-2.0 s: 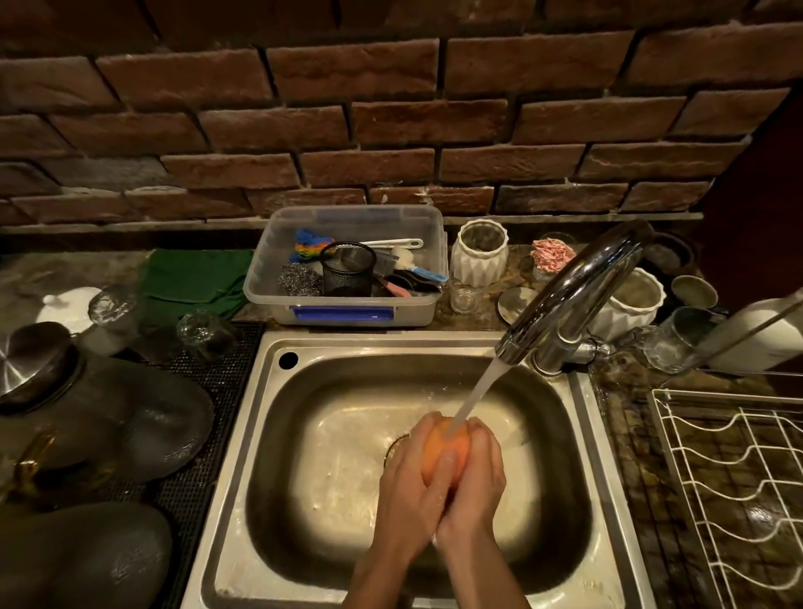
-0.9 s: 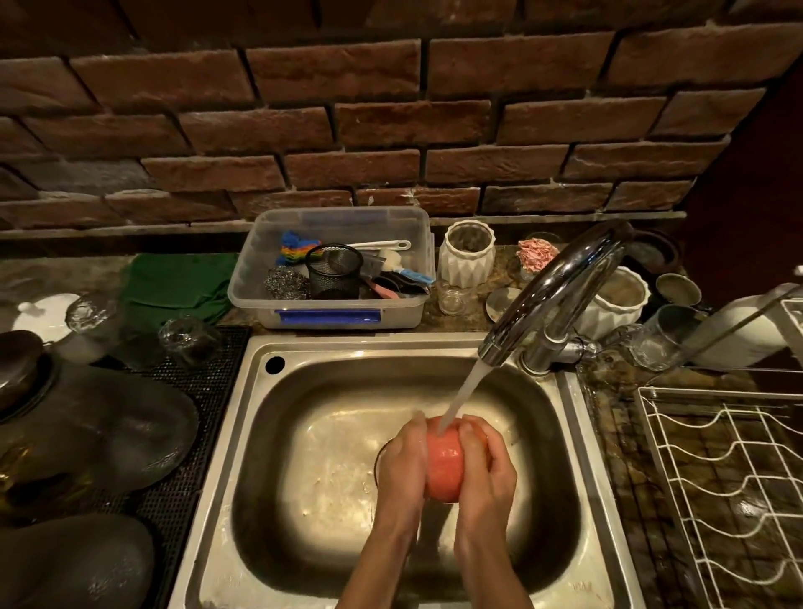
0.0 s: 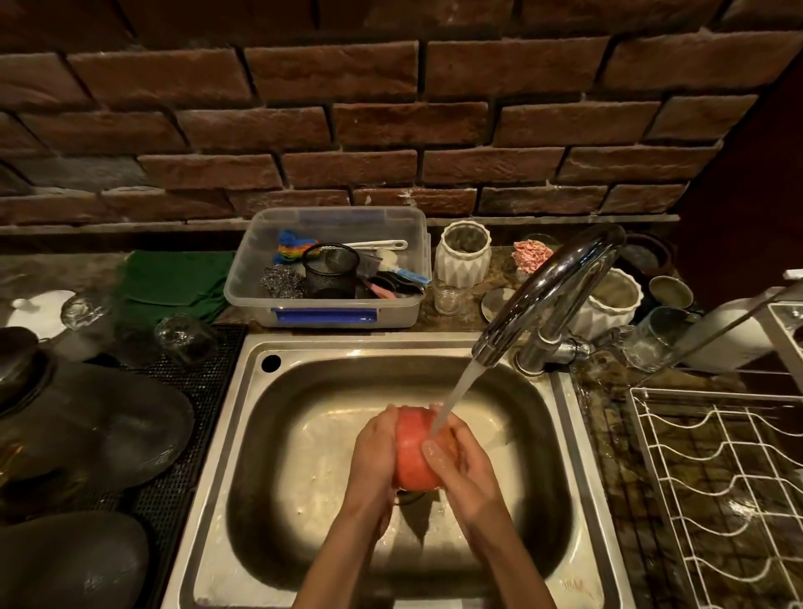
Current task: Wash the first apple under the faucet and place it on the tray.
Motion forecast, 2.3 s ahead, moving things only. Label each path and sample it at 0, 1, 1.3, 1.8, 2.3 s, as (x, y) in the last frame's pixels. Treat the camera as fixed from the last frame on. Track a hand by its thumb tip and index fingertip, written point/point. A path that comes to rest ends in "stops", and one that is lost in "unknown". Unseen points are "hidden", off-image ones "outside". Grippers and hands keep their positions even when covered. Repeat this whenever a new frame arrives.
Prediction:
red apple: (423, 448) (425, 458) (430, 461) (423, 459) (431, 466)
left hand: (390, 402)/(413, 411) (397, 424)/(414, 419) (397, 415)/(416, 419) (419, 431)/(418, 418) (406, 433)/(433, 448)
right hand: (420, 440)/(429, 406) (434, 442)/(434, 417) (439, 439)/(440, 416) (439, 426)/(425, 424) (443, 445)/(442, 417)

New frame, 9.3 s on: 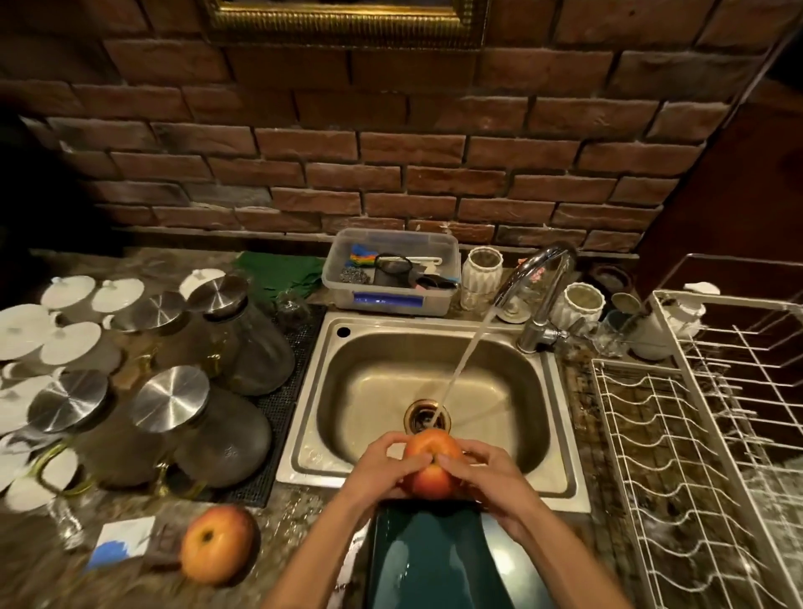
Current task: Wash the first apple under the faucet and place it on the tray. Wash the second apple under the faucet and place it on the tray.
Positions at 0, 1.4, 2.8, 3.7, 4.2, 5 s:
red apple: hidden (423, 579) (400, 559) hidden hidden hidden
red-orange apple: (218, 544) (218, 544) (306, 465) (457, 391) (455, 409) (452, 398)

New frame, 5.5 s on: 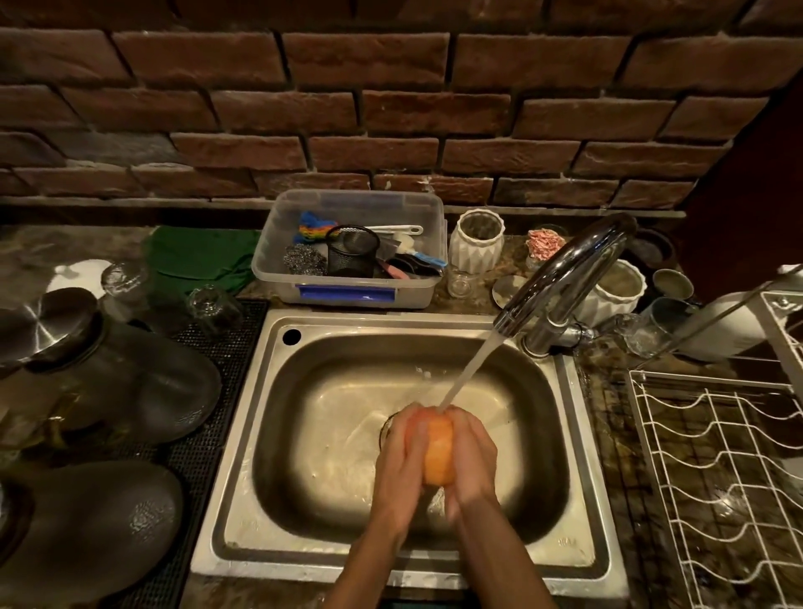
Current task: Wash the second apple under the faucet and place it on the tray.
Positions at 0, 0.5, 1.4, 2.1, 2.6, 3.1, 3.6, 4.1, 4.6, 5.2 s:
red-orange apple: (434, 447) (434, 431) (442, 453) (433, 438) (437, 448) (431, 432) (434, 435) (427, 431) (445, 414) (435, 434)
left hand: (424, 415)/(424, 396) (420, 396)/(429, 394) (432, 415)/(437, 409) (411, 400)/(427, 411) (440, 420)/(442, 403) (412, 399)/(431, 396) (439, 416)/(420, 389) (401, 402)/(416, 405) (448, 404)/(434, 376) (417, 407)/(439, 412)
right hand: (445, 412)/(436, 409) (439, 400)/(429, 394) (467, 416)/(448, 418) (435, 422)/(439, 398) (455, 414)/(443, 410) (437, 405)/(433, 391) (455, 405)/(441, 395) (425, 426)/(434, 393) (466, 392)/(454, 383) (440, 415)/(442, 390)

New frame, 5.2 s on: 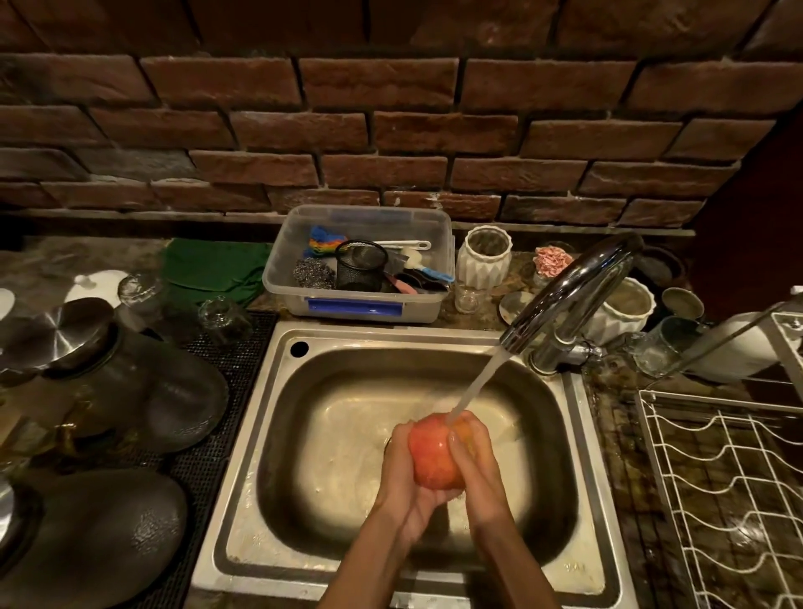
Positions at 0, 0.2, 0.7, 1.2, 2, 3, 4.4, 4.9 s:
red-orange apple: (440, 451) (437, 450) (431, 455) (439, 457) (447, 454) (443, 473) (435, 466) (440, 467)
left hand: (423, 422)/(445, 428) (418, 425)/(447, 429) (414, 425)/(436, 430) (429, 423)/(439, 421) (425, 422)/(436, 416) (436, 431)/(450, 435) (422, 437)/(430, 424) (437, 449)/(424, 433)
right hand: (446, 431)/(449, 406) (444, 425)/(444, 408) (457, 420)/(448, 412) (438, 424)/(441, 418) (466, 422)/(451, 419) (453, 433)/(442, 436) (456, 437)/(443, 427) (461, 430)/(441, 427)

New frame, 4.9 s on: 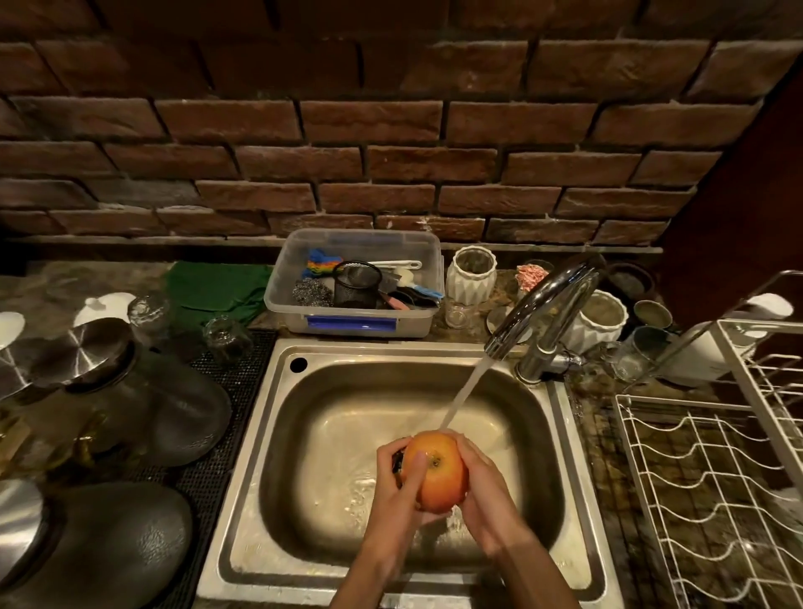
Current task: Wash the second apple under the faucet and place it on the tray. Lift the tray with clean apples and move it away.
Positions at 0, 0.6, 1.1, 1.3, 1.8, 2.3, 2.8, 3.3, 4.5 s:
red-orange apple: (434, 471) (422, 463) (420, 465) (421, 464) (434, 459) (463, 487) (531, 593) outside outside
left hand: (431, 453)/(419, 439) (420, 446)/(407, 434) (423, 451)/(407, 427) (428, 455)/(408, 427) (444, 500)/(421, 430) (477, 521)/(454, 447) (536, 594)/(497, 535) outside outside
right hand: (453, 436)/(435, 434) (569, 371)/(611, 339) (502, 422)/(498, 404) (433, 451)/(428, 429) (442, 492)/(439, 425) (476, 504)/(476, 435) (554, 600)/(530, 532) outside outside

